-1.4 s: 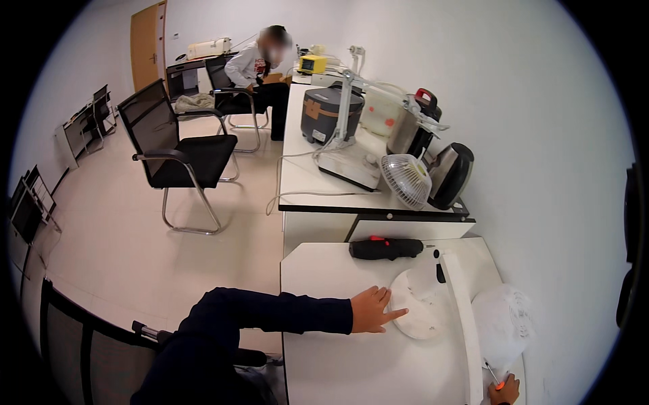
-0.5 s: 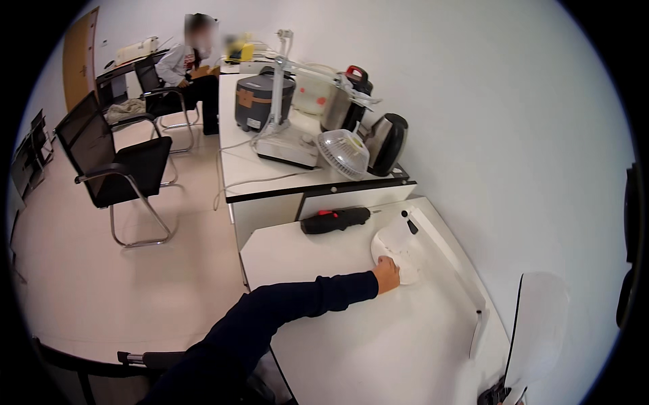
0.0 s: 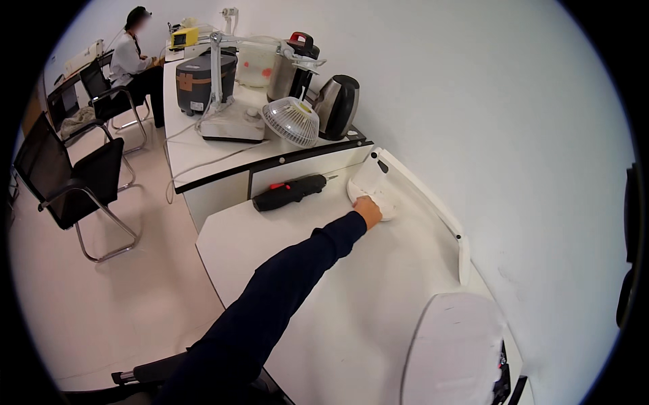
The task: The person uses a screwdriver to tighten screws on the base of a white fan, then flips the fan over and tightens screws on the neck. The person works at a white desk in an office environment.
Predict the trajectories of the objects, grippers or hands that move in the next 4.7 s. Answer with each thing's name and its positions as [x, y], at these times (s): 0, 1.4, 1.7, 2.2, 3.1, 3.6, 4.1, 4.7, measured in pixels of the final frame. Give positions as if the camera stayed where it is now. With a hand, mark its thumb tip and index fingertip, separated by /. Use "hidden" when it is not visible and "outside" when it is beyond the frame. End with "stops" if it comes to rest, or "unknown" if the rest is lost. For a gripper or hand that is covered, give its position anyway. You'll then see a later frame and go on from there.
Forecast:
white electric pan with long handle: [453, 354] [363, 349] [357, 350] [377, 336] [389, 327] [401, 361] [413, 372] [423, 375]
left hand: [374, 216]/[372, 212] [257, 397]/[251, 388] outside outside outside outside/[361, 401] outside/[362, 390] [315, 393]/[357, 366]
right hand: outside outside outside outside [375, 404]/[397, 397] outside outside outside/[280, 404]

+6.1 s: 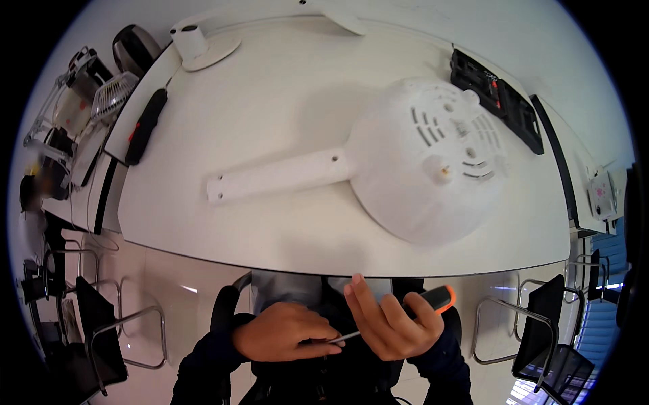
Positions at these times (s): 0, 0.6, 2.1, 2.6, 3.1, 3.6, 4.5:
white electric pan with long handle: [406, 162] [406, 162] [408, 164] [368, 138] [332, 137] [311, 170] [311, 170]
orange and black screwdriver: [411, 309] [357, 348] [179, 329] [135, 374] [152, 364] [156, 323] [191, 288]
left hand: [336, 353]/[334, 341] [319, 330]/[320, 322] [139, 373]/[162, 345] outside/[161, 382] [123, 388]/[142, 360] [63, 340]/[66, 303] [108, 356]/[103, 309]
right hand: [379, 305]/[367, 287] [343, 325]/[334, 269] [274, 227]/[260, 207] [291, 250]/[266, 243] [315, 318]/[279, 304] [293, 364]/[278, 358] [266, 336]/[254, 317]

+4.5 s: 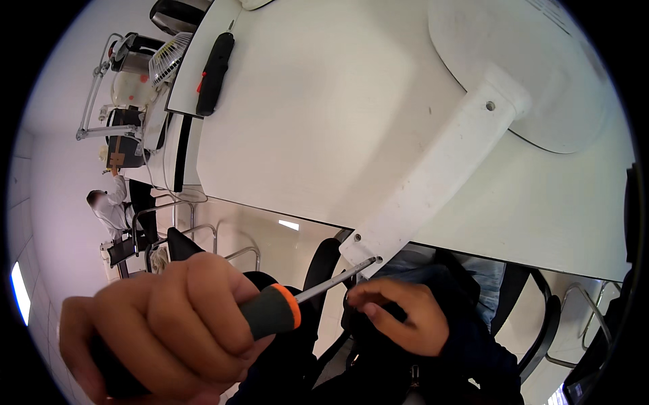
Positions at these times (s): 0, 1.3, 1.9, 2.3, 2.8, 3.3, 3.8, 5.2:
orange and black screwdriver: [253, 316] [251, 357] [277, 301] hidden hidden hidden hidden hidden
left hand: outside/[106, 387] outside [107, 332]/[153, 313] unknown
right hand: [365, 319]/[355, 293] [396, 336]/[378, 324] [472, 281]/[450, 261] [593, 277]/[580, 251] [592, 251]/[583, 226] unknown

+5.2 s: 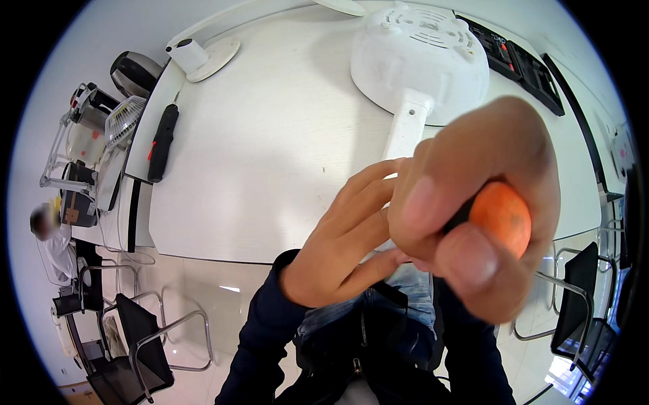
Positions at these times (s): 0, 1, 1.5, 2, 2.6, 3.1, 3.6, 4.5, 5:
white electric pan with long handle: [419, 81] [414, 78] [418, 74] [420, 73] [429, 77] [411, 85] [409, 83] [389, 85] [389, 85]
orange and black screwdriver: [482, 221] [456, 249] [462, 264] [471, 241] [483, 210] [432, 234] [458, 213] [453, 211] [450, 206]
left hand: [413, 256]/[419, 208] [403, 263]/[412, 202] [418, 256]/[406, 219] [413, 257]/[419, 215] [431, 249]/[428, 202] [402, 249]/[411, 196] [413, 252]/[408, 205] [405, 250]/[407, 189] [408, 261]/[409, 203]
right hand: [475, 307]/[442, 189] [561, 304]/[417, 221] [573, 290]/[452, 225] [562, 254]/[449, 220] [499, 209]/[468, 143] [375, 273]/[413, 162] [396, 270]/[426, 137] [378, 236]/[440, 102] [385, 244]/[428, 113]

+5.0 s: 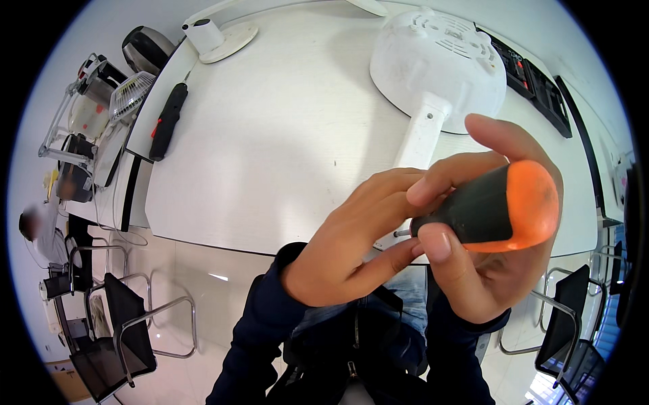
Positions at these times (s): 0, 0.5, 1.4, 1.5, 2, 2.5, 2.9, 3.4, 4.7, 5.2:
orange and black screwdriver: [477, 211] [475, 218] [479, 228] [475, 229] [474, 212] [487, 228] [495, 235] [498, 239] [502, 249] [507, 243]
left hand: [424, 263]/[432, 204] [421, 248]/[433, 188] [417, 259]/[431, 195] [425, 250]/[432, 189] [419, 265]/[431, 189] [439, 259]/[440, 196] [441, 261]/[444, 209] [443, 262]/[449, 207] [433, 269]/[443, 220] [396, 253]/[395, 202]
right hand: [417, 242]/[472, 117] [421, 227]/[479, 124] [421, 248]/[484, 129] [417, 253]/[489, 128] [418, 275]/[508, 114] [457, 267]/[514, 117] [459, 265]/[521, 133] [471, 241]/[527, 135] [446, 235]/[503, 128] [514, 221]/[555, 159]

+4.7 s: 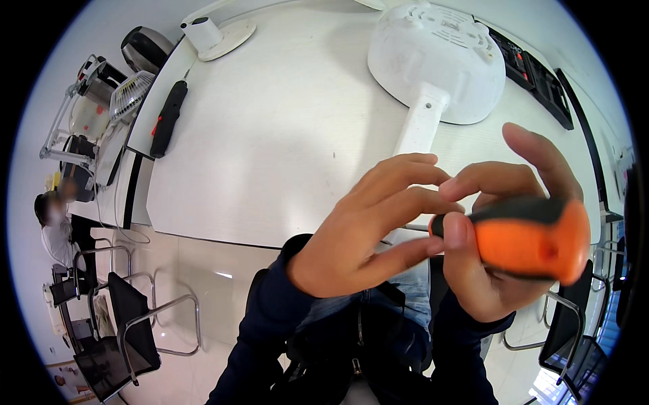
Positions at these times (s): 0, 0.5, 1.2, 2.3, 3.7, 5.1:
orange and black screwdriver: [502, 236] [507, 229] [516, 230] [413, 183] [442, 147] [432, 155]
left hand: [433, 259]/[441, 207] [395, 243]/[392, 191] [322, 185]/[320, 179] [362, 289]/[394, 68] [428, 199]/[367, 45] [428, 192]/[350, 2]
right hand: [442, 220]/[497, 107] [513, 205]/[554, 143] [560, 206]/[575, 152] [370, 239]/[336, 150] [397, 200]/[409, 161] [384, 223]/[414, 164]

